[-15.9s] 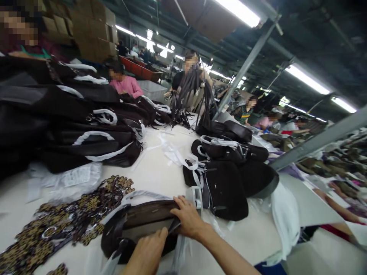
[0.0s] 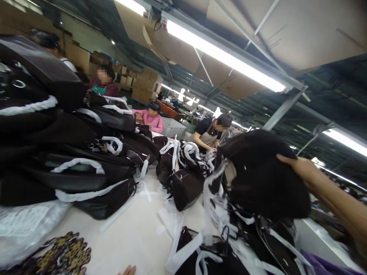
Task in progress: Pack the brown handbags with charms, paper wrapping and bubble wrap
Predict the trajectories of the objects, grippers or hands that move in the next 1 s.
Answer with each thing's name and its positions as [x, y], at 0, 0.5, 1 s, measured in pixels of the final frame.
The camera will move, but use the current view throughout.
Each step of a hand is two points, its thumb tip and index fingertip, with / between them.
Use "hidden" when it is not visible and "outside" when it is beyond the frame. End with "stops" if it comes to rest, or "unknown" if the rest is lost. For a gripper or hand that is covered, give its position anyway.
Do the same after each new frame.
brown handbag with white-wrapped handles: [261, 174] [174, 151] [181, 153]
right hand: [274, 155]/[277, 160] [175, 160]/[178, 155] [210, 191]/[208, 187]

